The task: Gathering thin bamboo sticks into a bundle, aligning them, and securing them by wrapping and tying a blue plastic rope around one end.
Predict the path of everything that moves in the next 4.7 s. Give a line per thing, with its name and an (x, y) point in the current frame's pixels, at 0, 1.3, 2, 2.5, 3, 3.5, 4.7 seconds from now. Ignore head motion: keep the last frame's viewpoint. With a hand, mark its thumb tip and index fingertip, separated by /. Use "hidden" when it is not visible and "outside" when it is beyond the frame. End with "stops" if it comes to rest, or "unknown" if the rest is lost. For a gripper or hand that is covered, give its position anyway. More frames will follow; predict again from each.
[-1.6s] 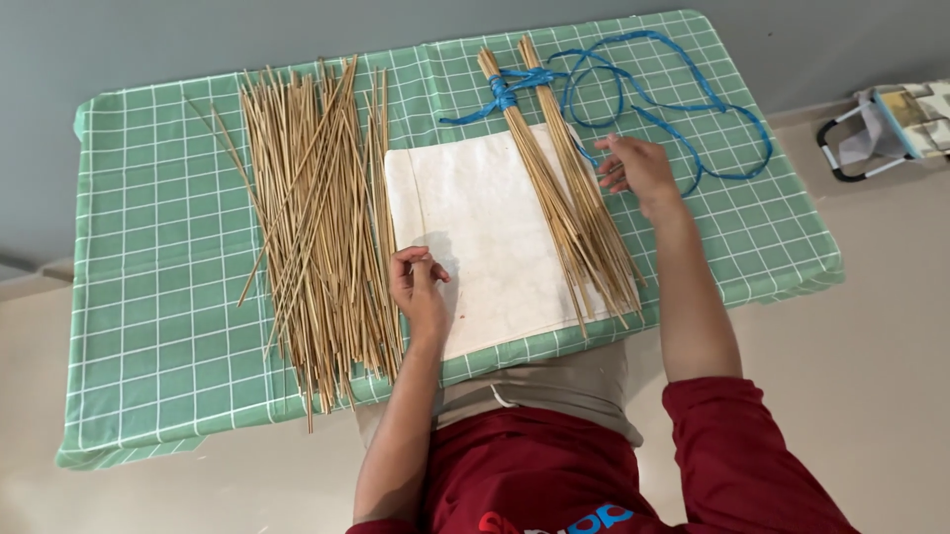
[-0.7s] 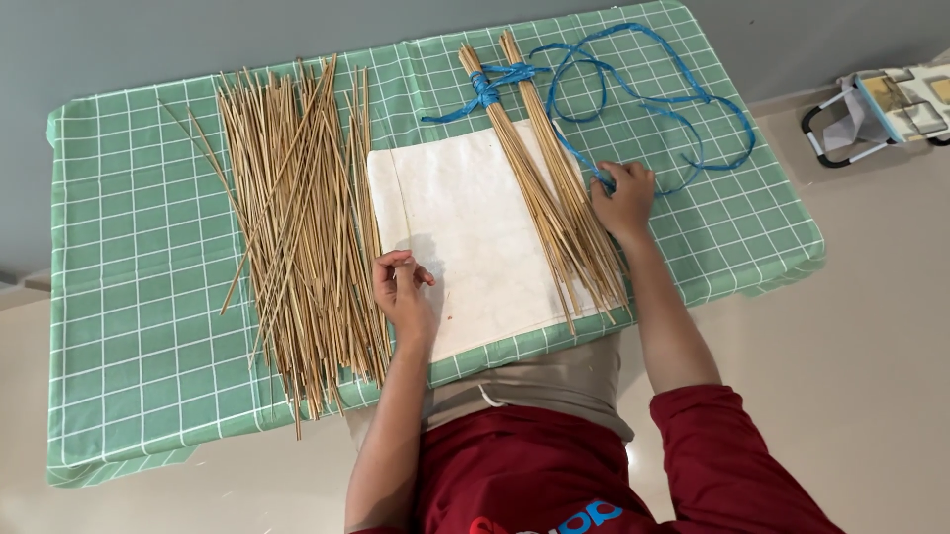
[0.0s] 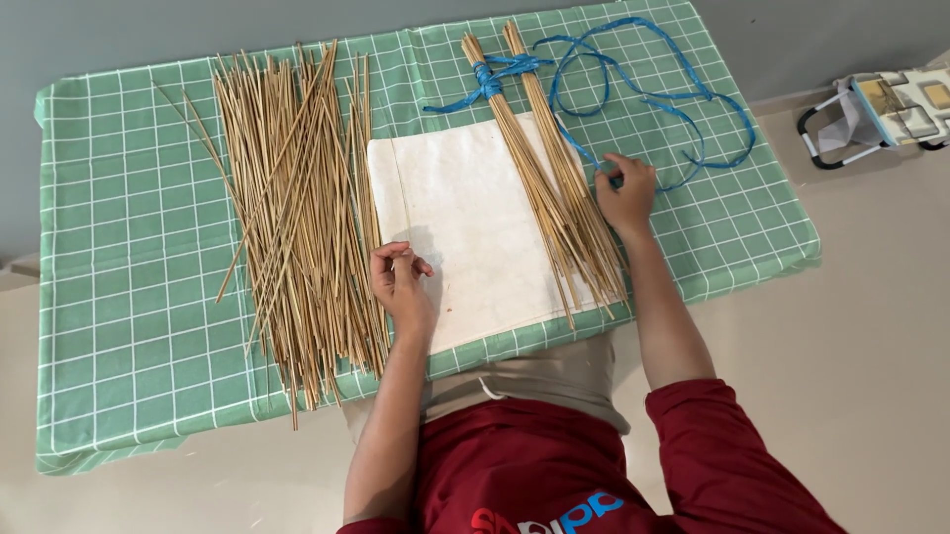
long blue plastic rope: (650, 96) (651, 97) (643, 99) (656, 94) (597, 96) (612, 96) (582, 89)
left hand: (408, 248)/(406, 244) (408, 250)/(408, 246) (408, 250)/(407, 246) (405, 252)/(404, 248) (394, 270)/(401, 260) (328, 285)/(316, 272) (328, 288)/(319, 288)
right hand: (598, 174)/(602, 157) (600, 178)/(601, 165) (597, 174)/(600, 167) (598, 109)/(603, 108) (513, 166)/(506, 158) (586, 172)/(607, 158) (603, 206)/(607, 195)

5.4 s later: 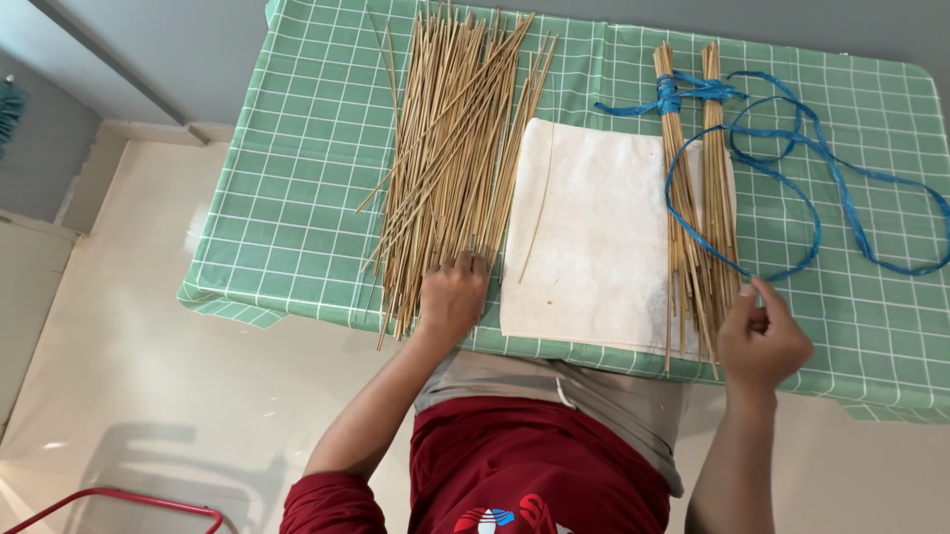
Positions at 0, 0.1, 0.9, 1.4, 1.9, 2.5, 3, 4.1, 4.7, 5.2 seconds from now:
left hand: (467, 272)/(465, 259) (467, 272)/(465, 261) (469, 267)/(463, 266) (469, 269)/(462, 266) (472, 267)/(463, 266) (470, 273)/(463, 266) (490, 260)/(467, 254) (439, 286)/(434, 300) (434, 292)/(428, 316) (343, 315)/(368, 330)
right hand: (751, 289)/(757, 279) (753, 289)/(759, 280) (750, 291)/(754, 278) (749, 291)/(754, 279) (747, 288)/(751, 277) (746, 287)/(750, 274) (762, 289)/(765, 274) (766, 294)/(768, 280) stops

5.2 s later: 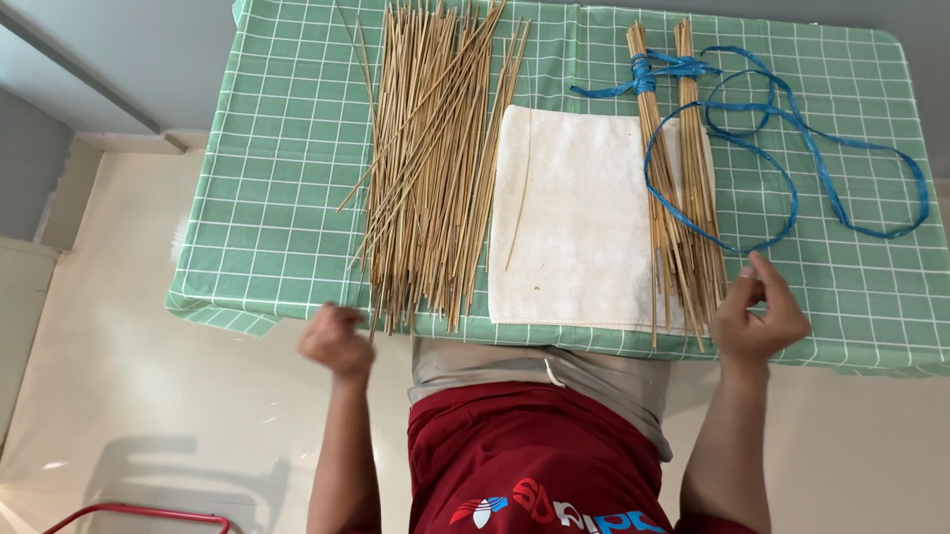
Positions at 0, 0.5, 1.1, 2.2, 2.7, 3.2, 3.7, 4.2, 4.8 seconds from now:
long blue plastic rope: (772, 110) (772, 111) (787, 110) (791, 106) (811, 127) stops
shorter blue plastic rope: hidden hidden hidden (419, 366) (603, 405) (654, 292) (637, 226) (615, 234) (584, 223)
left hand: (328, 315)/(356, 328) (388, 351)/(392, 358) (412, 324)/(409, 327) (398, 379)/(412, 375) (556, 257)/(539, 265) (497, 176)/(463, 182) (600, 253)/(609, 220) (582, 292)/(585, 308) (560, 152)/(585, 152)
right hand: (750, 271)/(754, 254) (753, 270)/(758, 254) (784, 254)/(793, 234) (731, 260)/(733, 244) (583, 381)/(518, 331) (694, 307)/(627, 320) (706, 212)/(696, 181) (672, 194)/(691, 154) (579, 240)/(577, 231)

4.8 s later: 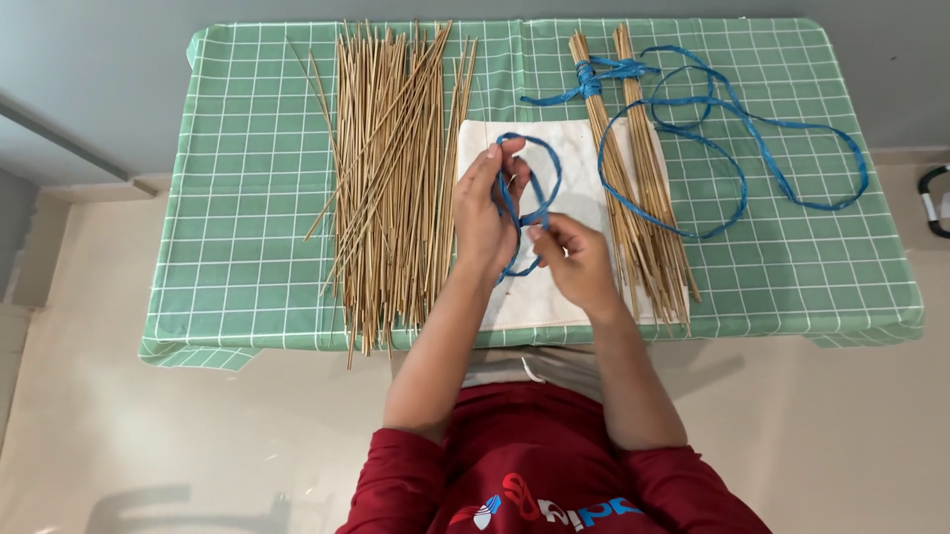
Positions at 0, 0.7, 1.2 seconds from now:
shorter blue plastic rope: (531, 217) (615, 190) (646, 187)
left hand: (495, 152)/(520, 148) (520, 243)/(533, 235) (424, 219)/(428, 202)
right hand: (531, 234)/(528, 225) (720, 171)/(729, 169) (831, 185)/(848, 170)

